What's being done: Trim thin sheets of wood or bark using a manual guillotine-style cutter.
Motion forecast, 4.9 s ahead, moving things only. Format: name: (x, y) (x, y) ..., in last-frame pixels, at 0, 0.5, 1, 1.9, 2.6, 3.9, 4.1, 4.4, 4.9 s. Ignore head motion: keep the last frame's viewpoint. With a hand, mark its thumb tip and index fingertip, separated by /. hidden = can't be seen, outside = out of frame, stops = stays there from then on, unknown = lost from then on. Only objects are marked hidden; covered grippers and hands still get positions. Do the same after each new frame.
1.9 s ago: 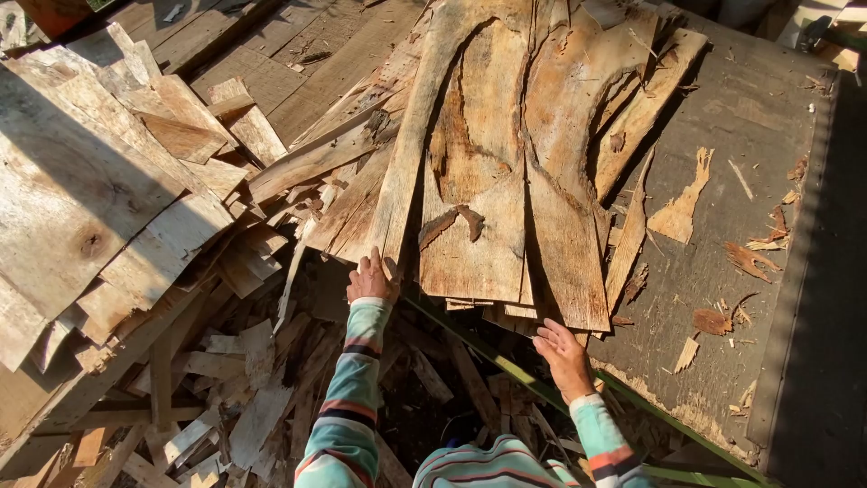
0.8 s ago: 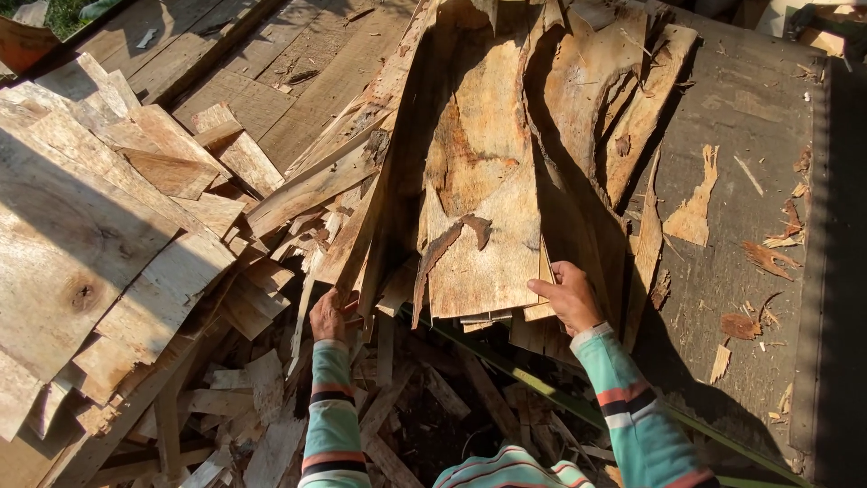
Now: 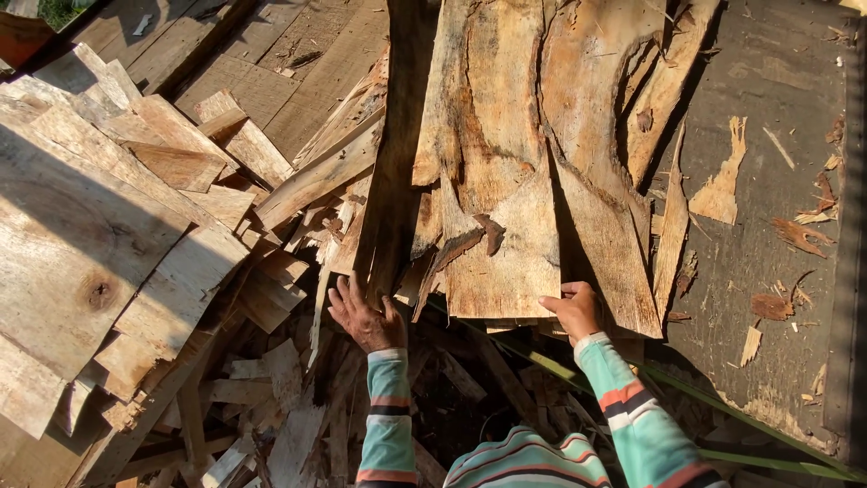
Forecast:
wide veneer sheet with dark knot: (501, 176) (503, 172) (518, 170) (600, 184) (614, 192) (686, 216) (719, 242) (724, 276) (734, 260)
arch-shaped veneer sheet: (400, 108) (427, 103) stops
left hand: (382, 287)/(352, 272) (493, 288)/(499, 260) (532, 337)/(513, 269) (488, 319)/(481, 309) (515, 363)/(508, 317) (608, 342)/(614, 362) (578, 337)/(604, 342) (586, 335)/(619, 355) (642, 293)/(648, 297)
right hand: (540, 300)/(563, 287) (538, 281)/(554, 261) (613, 258)/(605, 250) (654, 370)/(663, 347) (690, 357)/(692, 344) (812, 480)/(809, 466) outside outside outside

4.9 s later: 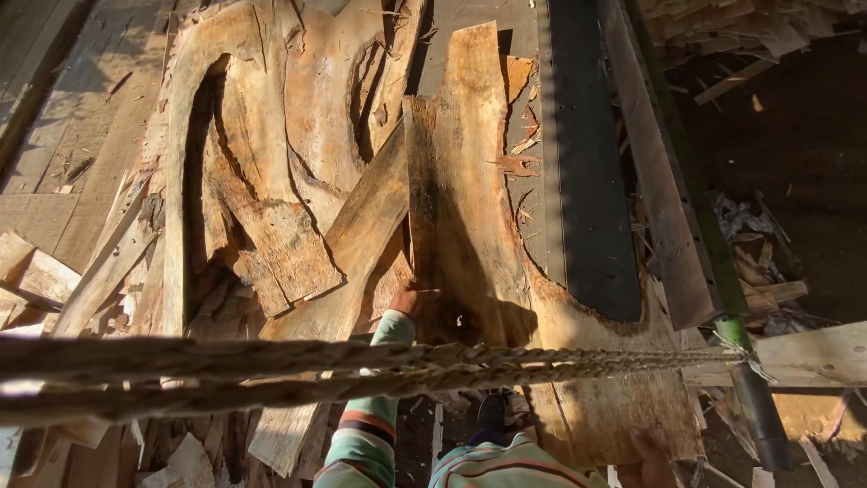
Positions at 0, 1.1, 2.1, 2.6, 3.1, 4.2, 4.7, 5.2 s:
wide veneer sheet with dark knot: (467, 217) (462, 164) (519, 181) (546, 200) (538, 206) (533, 216) (543, 199) (527, 195)
forked veneer offcut: hidden hidden hidden hidden hidden (647, 434) (529, 366) (423, 304)
left hand: (421, 272)/(432, 272) (434, 273)/(439, 266) (518, 283)/(507, 252) (571, 287)/(563, 258) (579, 281)/(561, 258) (582, 271)/(565, 246) (594, 314)/(578, 281) (552, 465)/(562, 439)
right hand: (639, 420)/(627, 414) (589, 410)/(572, 412) (673, 441)/(660, 432) (747, 455)/(732, 443) (725, 414)/(722, 424) outside unknown

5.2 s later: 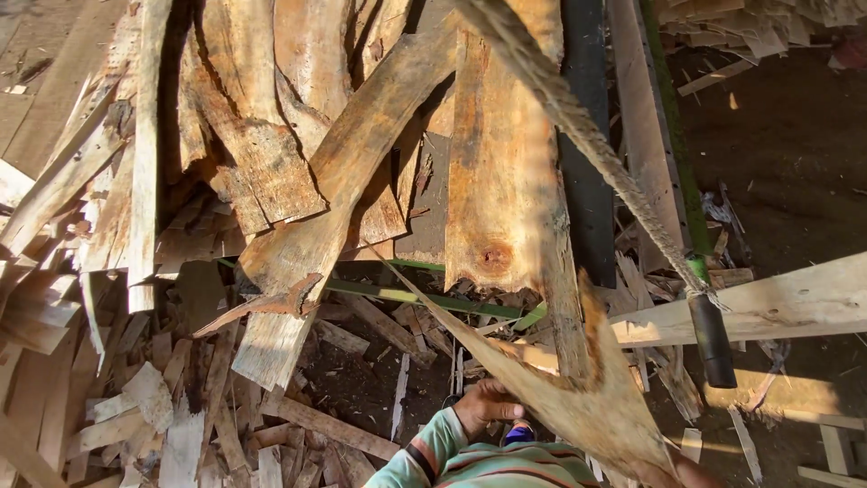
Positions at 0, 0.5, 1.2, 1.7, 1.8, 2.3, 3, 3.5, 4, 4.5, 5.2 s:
wide veneer sheet with dark knot: (504, 149) (504, 149) (537, 152) (542, 146) (546, 144) (537, 120) (542, 111) (538, 111) (539, 116) (535, 126) (494, 163)
forked veneer offcut: (403, 264) (304, 205) (284, 196) stops
green cutter blade arm with black handle: (657, 149) (657, 149) (657, 149) (660, 106) (660, 99) (637, 85) (632, 91) (620, 110) (642, 108) (675, 117) (704, 112)
left hand: (517, 404)/(528, 383) (322, 265)/(287, 254) (496, 258)/(497, 257) (495, 241)/(495, 220) (490, 246)/(490, 225) (503, 213)/(503, 197) (509, 200)/(506, 186) (505, 194)/(504, 184) (501, 182)/(502, 176) (510, 199)/(507, 189) (496, 283)/(485, 282)

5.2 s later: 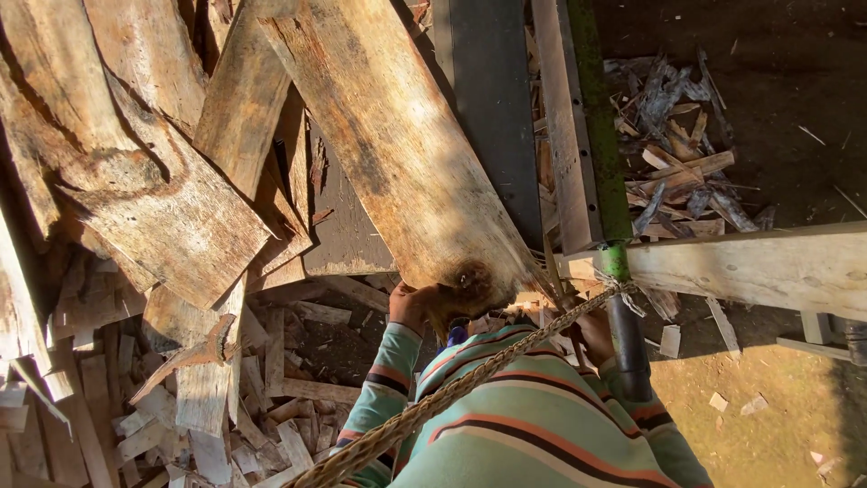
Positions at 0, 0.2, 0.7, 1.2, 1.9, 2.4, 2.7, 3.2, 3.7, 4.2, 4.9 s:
wide veneer sheet with dark knot: (393, 149) (389, 141) (382, 140) (396, 146) (387, 153) (372, 142) (375, 142) (381, 149) (390, 138) (303, 96) (278, 171)
green cutter blade arm with black handle: (583, 136) (583, 136) (583, 136) (583, 136) (583, 136) (583, 136) (583, 136) (583, 136) (583, 136) (583, 136) (515, 107)
thin pointed veneer strip: (553, 278) (567, 279) (553, 318) (571, 323) (572, 322) (564, 333) (570, 337) hidden hidden hidden hidden
left hand: (428, 278)/(418, 277) (403, 235)/(406, 238) (400, 208)/(404, 216) (393, 196)/(394, 206) (383, 217)/(374, 224) (522, 228)/(488, 190) (523, 232)/(495, 196) (419, 238)/(374, 223) (364, 191)/(360, 195) (327, 159)/(327, 150) (367, 192)/(374, 196)
right hand: (575, 308)/(569, 303) (579, 305)/(575, 297) (574, 299)/(571, 296) (621, 289)/(600, 287) (532, 258)/(534, 248) (535, 273)/(537, 270) (560, 294)/(565, 287) (595, 284)/(603, 272) (566, 326)/(565, 308) (599, 306)/(602, 286) (561, 318)/(576, 294)

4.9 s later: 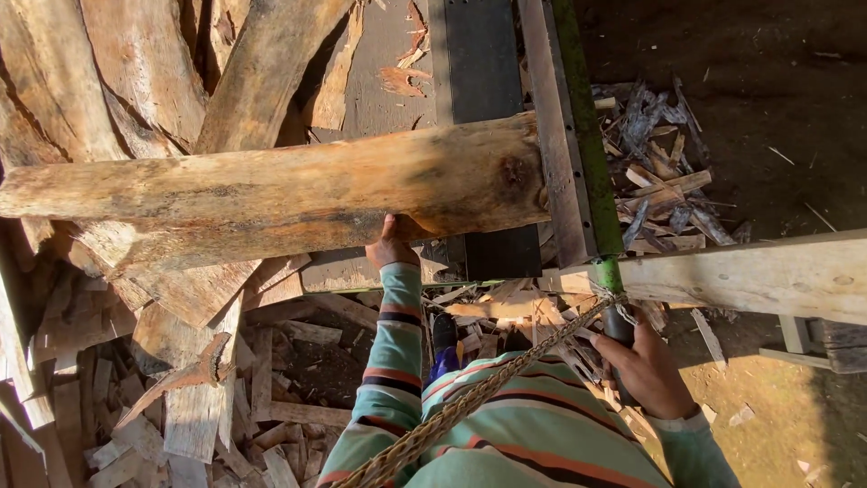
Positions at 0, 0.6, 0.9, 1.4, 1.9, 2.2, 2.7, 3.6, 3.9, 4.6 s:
wide veneer sheet with dark knot: (298, 197) (295, 203) (283, 203) (277, 201) (404, 161) (437, 147) (413, 154) (464, 123) (473, 130) (487, 128)
green cutter blade arm with black handle: (569, 142) (560, 131) (531, 144) (552, 136) (587, 106) (602, 117) (574, 109) (624, 136) (634, 155) (623, 145)
left hand: (387, 214)/(394, 218) (382, 220)/(384, 232) (385, 219)/(384, 237) (378, 229)/(374, 237) (372, 210)/(364, 199) (395, 272)/(360, 255) (448, 309)/(432, 282) (441, 262)/(434, 248) (453, 263)/(431, 233) (461, 232)/(442, 201)
right hand: (597, 338)/(608, 312) (636, 331)/(655, 321) (579, 327)/(597, 315) (603, 326)/(620, 338) (620, 317)/(635, 324) (624, 315)/(634, 323) (615, 305)/(625, 308) (627, 314)/(633, 317) (626, 316)/(630, 320) (630, 321)/(643, 303)

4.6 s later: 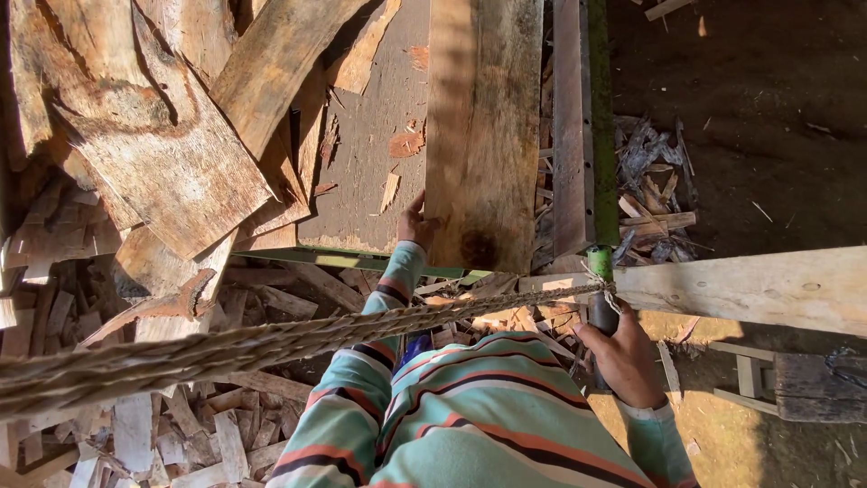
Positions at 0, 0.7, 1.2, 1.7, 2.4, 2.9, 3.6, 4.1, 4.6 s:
wide veneer sheet with dark knot: (484, 122) (496, 119) (485, 116) (465, 141) (243, 175) (9, 322) outside stops
green cutter blade arm with black handle: (583, 136) (597, 113) (568, 125) (572, 129) hidden hidden hidden hidden (513, 205)
left hand: (442, 220)/(430, 187) (452, 197)/(441, 167) (441, 212)/(430, 184) (415, 265)/(407, 254) (313, 379)/(305, 365) outside (84, 460)/(77, 445) (244, 394)/(248, 369) (194, 391)/(153, 386)
right hand: (577, 327)/(593, 314) (594, 315)/(610, 303) (549, 328)/(565, 325) (583, 339)/(598, 343) (512, 292)/(514, 290) (294, 364)/(285, 349) outside unknown

